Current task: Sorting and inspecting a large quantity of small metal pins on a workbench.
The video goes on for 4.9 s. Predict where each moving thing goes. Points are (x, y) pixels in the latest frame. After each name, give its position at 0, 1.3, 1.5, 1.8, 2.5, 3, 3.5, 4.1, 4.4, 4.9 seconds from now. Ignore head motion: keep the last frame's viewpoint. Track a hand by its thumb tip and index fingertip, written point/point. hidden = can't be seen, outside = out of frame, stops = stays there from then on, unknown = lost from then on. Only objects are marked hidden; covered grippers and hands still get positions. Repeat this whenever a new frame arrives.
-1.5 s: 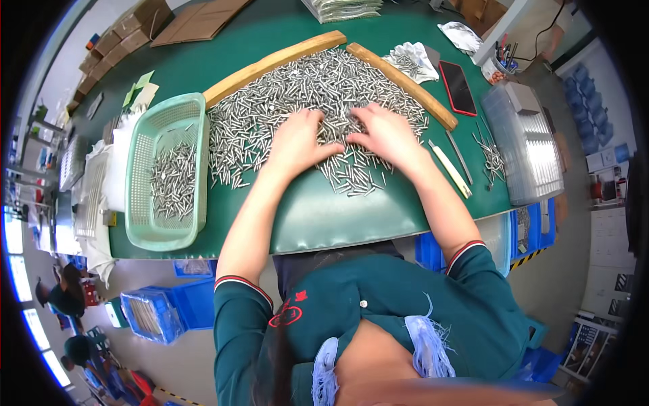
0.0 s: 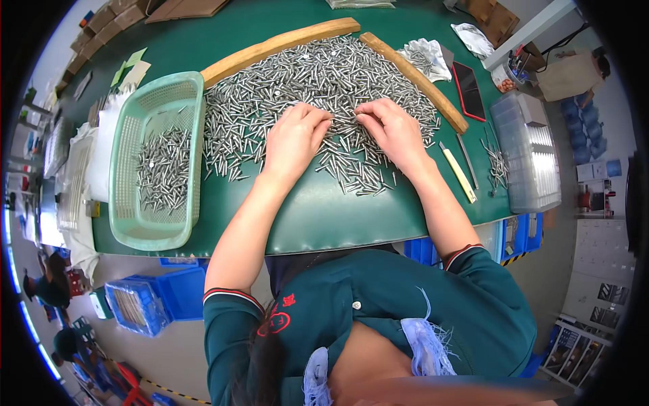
bunch of small metal pins: hidden (343, 125) (342, 126) (344, 126) (343, 130) (358, 118) (337, 128) (340, 126) stops
left hand: (328, 124)/(328, 119) (342, 131)/(346, 125) (340, 132)/(343, 123) (340, 130)/(343, 117) (344, 139)/(346, 116) (328, 151)/(316, 119) (337, 133)/(338, 124) (337, 130)/(340, 119) (333, 125)/(338, 114) (332, 124)/(335, 111)
right hand: (361, 119)/(361, 112) (354, 127)/(346, 122) (351, 131)/(344, 123) (350, 131)/(343, 128) (350, 131)/(342, 132) (367, 113)/(358, 117) (344, 132)/(345, 125) (350, 130)/(343, 124) (349, 128)/(345, 123) (353, 128)/(348, 129)

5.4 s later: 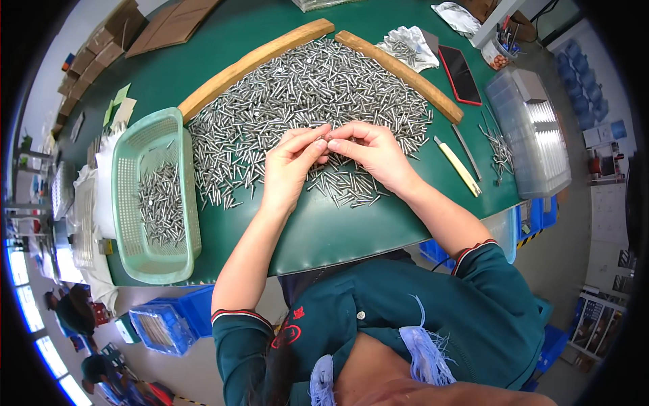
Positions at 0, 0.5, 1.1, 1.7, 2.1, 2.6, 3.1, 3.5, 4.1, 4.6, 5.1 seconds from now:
bunch of small metal pins: (326, 140) (328, 142) (335, 141) (378, 139) (319, 146) (337, 128) (327, 145) (326, 143) (346, 129) (338, 132) (330, 135)
left hand: (323, 143)/(325, 125) (326, 145)/(331, 129) (339, 163)/(335, 127) (318, 156)/(312, 137) (314, 151)/(312, 143) (318, 144)/(315, 115) (325, 151)/(310, 109) (322, 152)/(308, 103) (305, 140)/(289, 98) (327, 156)/(318, 146) (321, 144)/(320, 136)
right hand: (332, 144)/(327, 140) (335, 145)/(326, 147) (342, 131)/(336, 145) (379, 96)/(384, 114) (329, 155)/(329, 143) (338, 129)/(336, 129) (334, 146)/(332, 144) (333, 144)/(328, 144) (350, 120)/(350, 133) (336, 142)/(334, 129) (339, 139)/(343, 135)

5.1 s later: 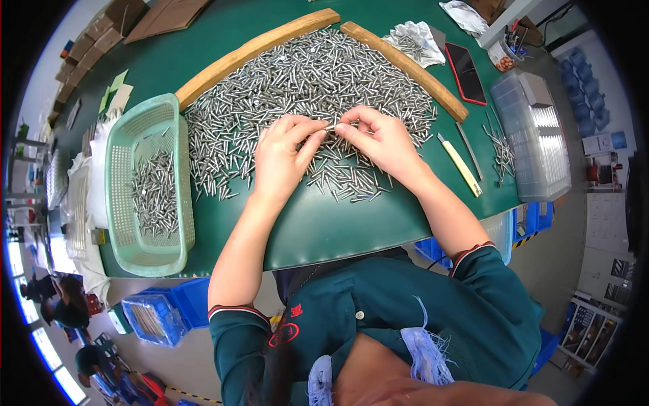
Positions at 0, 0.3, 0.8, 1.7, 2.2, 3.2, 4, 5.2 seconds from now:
bunch of small metal pins: (332, 127) (331, 133) (333, 133) (336, 125) (327, 144) (418, 97) hidden hidden
left hand: (322, 136)/(321, 128) (328, 138)/(329, 129) (325, 138)/(329, 127) (322, 138)/(321, 125) (320, 142)/(316, 133) (319, 85)/(317, 82) (281, 112)/(280, 107) (297, 161)/(294, 149)
right hand: (341, 132)/(344, 127) (335, 135)/(334, 137) (335, 140)/(333, 145) (340, 132)/(342, 120) (335, 145)/(340, 137) (415, 72)/(405, 62) (183, 142)/(185, 117) (336, 162)/(336, 154)

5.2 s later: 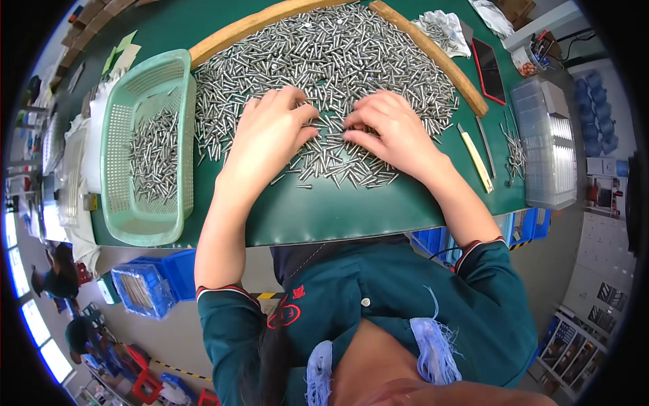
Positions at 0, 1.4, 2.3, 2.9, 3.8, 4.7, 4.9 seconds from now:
bunch of small metal pins: hidden hidden (340, 121) (338, 124) (382, 96) hidden hidden
left hand: (311, 132)/(310, 119) (322, 144)/(319, 132) (339, 130)/(335, 110) (337, 133)/(330, 97) (312, 106)/(312, 85) (312, 140)/(311, 132) (314, 139)/(311, 131)
right hand: (352, 138)/(353, 129) (352, 143)/(355, 134) (350, 123)/(344, 122) (352, 127)/(341, 125) (387, 90)/(377, 91) (347, 139)/(353, 134) (348, 143)/(353, 138)

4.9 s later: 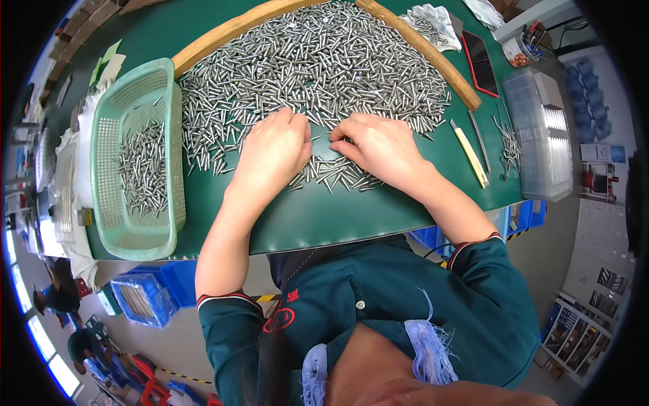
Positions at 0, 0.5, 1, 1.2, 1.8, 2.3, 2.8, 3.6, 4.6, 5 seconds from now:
bunch of small metal pins: hidden (344, 105) (337, 119) (333, 120) (334, 124) (368, 109) hidden hidden (335, 115) (337, 125)
left hand: (303, 142)/(299, 135) (318, 122)/(318, 114) (334, 126)/(330, 119) (333, 130)/(327, 123) (340, 136)/(328, 107) (314, 116)/(312, 95) (328, 153)/(324, 138) (314, 153)/(310, 142) (332, 121)/(333, 111) (342, 137)/(339, 115)
right hand: (337, 146)/(343, 140) (358, 105)/(345, 103) (344, 115)/(336, 111) (343, 119)/(337, 116) (342, 127)/(340, 126) (367, 91)/(357, 100) (343, 135)/(347, 127) (342, 129)/(344, 124) (343, 126)/(337, 125) (343, 116)/(337, 133)

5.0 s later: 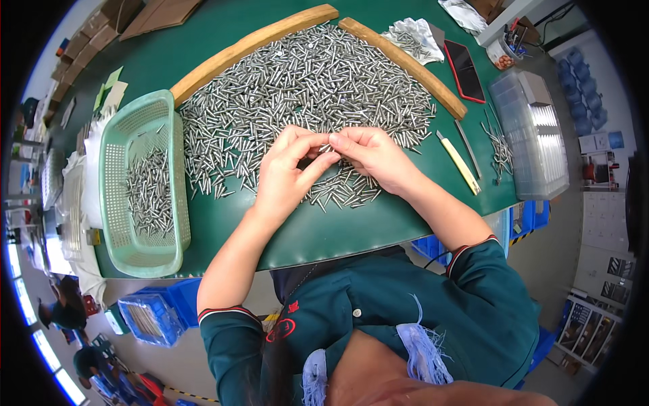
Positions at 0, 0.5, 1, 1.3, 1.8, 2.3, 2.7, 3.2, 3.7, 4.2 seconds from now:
bunch of small metal pins: (328, 146) (332, 141) (366, 151) (357, 148) (341, 143) (325, 138) (328, 137) (330, 139) (346, 143) hidden
left hand: (333, 157)/(329, 136) (334, 160)/(325, 137) (315, 143)/(311, 129) (314, 156)/(311, 142) (306, 167)/(302, 160) (317, 142)/(319, 128) (323, 142)/(326, 135) (326, 148)/(327, 136) (339, 168)/(336, 133) (301, 164)/(297, 156)
right hand: (333, 137)/(329, 153) (340, 128)/(333, 149) (356, 110)/(364, 137) (339, 125)/(340, 139) (333, 160)/(334, 155) (334, 137)/(326, 141) (334, 139)/(331, 148) (330, 140)/(322, 146) (347, 129)/(340, 152) (333, 164)/(319, 152)

